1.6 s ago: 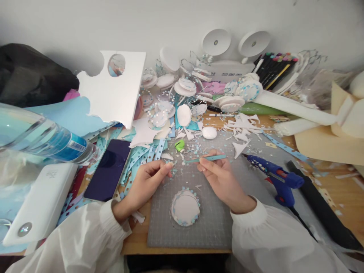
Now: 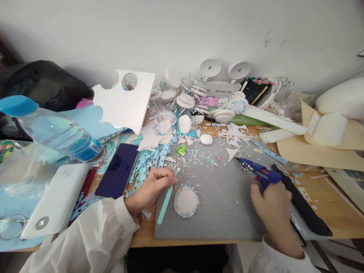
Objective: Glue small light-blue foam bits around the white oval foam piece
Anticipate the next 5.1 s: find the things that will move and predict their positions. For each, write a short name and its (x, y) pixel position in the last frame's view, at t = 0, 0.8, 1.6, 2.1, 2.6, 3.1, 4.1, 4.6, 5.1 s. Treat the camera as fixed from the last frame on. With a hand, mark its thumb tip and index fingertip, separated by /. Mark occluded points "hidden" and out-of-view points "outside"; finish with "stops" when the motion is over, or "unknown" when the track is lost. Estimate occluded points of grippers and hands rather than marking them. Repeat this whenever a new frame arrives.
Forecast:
teal tweezers: (167, 200) (168, 199) (170, 202) (169, 201) (174, 200) (180, 199) (200, 167) (198, 168) (197, 168)
blue hot glue gun: (262, 173) (220, 167) (218, 169) (251, 161) (261, 168) stops
left hand: (178, 180)/(173, 192) (180, 183)/(172, 194) (183, 186)/(167, 194) (181, 184)/(173, 195) (180, 178)/(179, 190) (178, 172)/(162, 185) (183, 189)/(173, 198) stops
right hand: (254, 182)/(259, 182) (212, 174)/(223, 184) (212, 175)/(222, 186) (238, 165)/(245, 170) (260, 177)/(275, 166) (183, 188)/(173, 186) (196, 168)/(195, 171) stops

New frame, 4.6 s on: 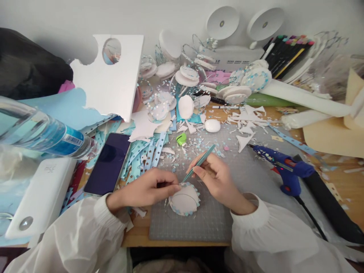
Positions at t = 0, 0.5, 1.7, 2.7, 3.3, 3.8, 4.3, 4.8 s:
teal tweezers: (199, 164) (198, 163) (196, 161) (205, 163) (211, 168) (214, 161) (212, 163) (206, 193)
left hand: (182, 188)/(172, 198) (182, 188)/(172, 198) (182, 188)/(171, 198) (173, 186)/(167, 192) (175, 169)/(178, 168) (175, 168)/(177, 168) (176, 170)/(178, 170) (173, 167)/(175, 182)
right hand: (193, 167)/(193, 168) (193, 165)/(193, 166) (194, 161)/(193, 162) (196, 163)/(198, 166) (199, 170)/(208, 171) (205, 164)/(213, 164) (203, 163)/(210, 165) (195, 183)/(191, 190)

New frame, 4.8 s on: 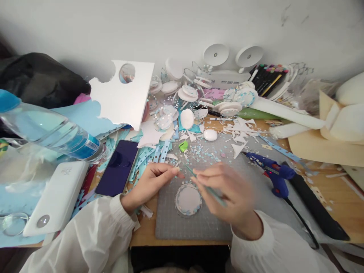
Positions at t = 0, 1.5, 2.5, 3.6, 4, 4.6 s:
teal tweezers: (208, 187) (169, 190) (167, 192) (166, 193) (166, 193) (169, 196)
blue hot glue gun: (272, 168) (272, 168) (272, 168) (272, 168) (289, 168) (226, 154)
white oval foam piece with light-blue trim: (188, 199) (262, 199) (195, 196) stops
left hand: (179, 169)/(180, 182) (175, 168)/(172, 181) (176, 173)/(173, 187) (177, 175)/(173, 187) (178, 176)/(171, 187) (180, 179)/(173, 191)
right hand: (199, 181)/(196, 185) (277, 205)/(274, 205) (262, 209)/(259, 204) unknown

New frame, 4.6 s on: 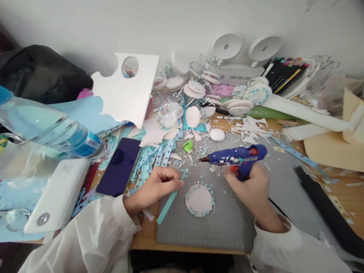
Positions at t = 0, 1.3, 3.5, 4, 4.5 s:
blue hot glue gun: (237, 157) (225, 162) (285, 177) (320, 179) (295, 184)
right hand: (226, 166)/(237, 173) (225, 171)/(235, 180) (274, 181)/(303, 174) (301, 186)/(307, 183) unknown

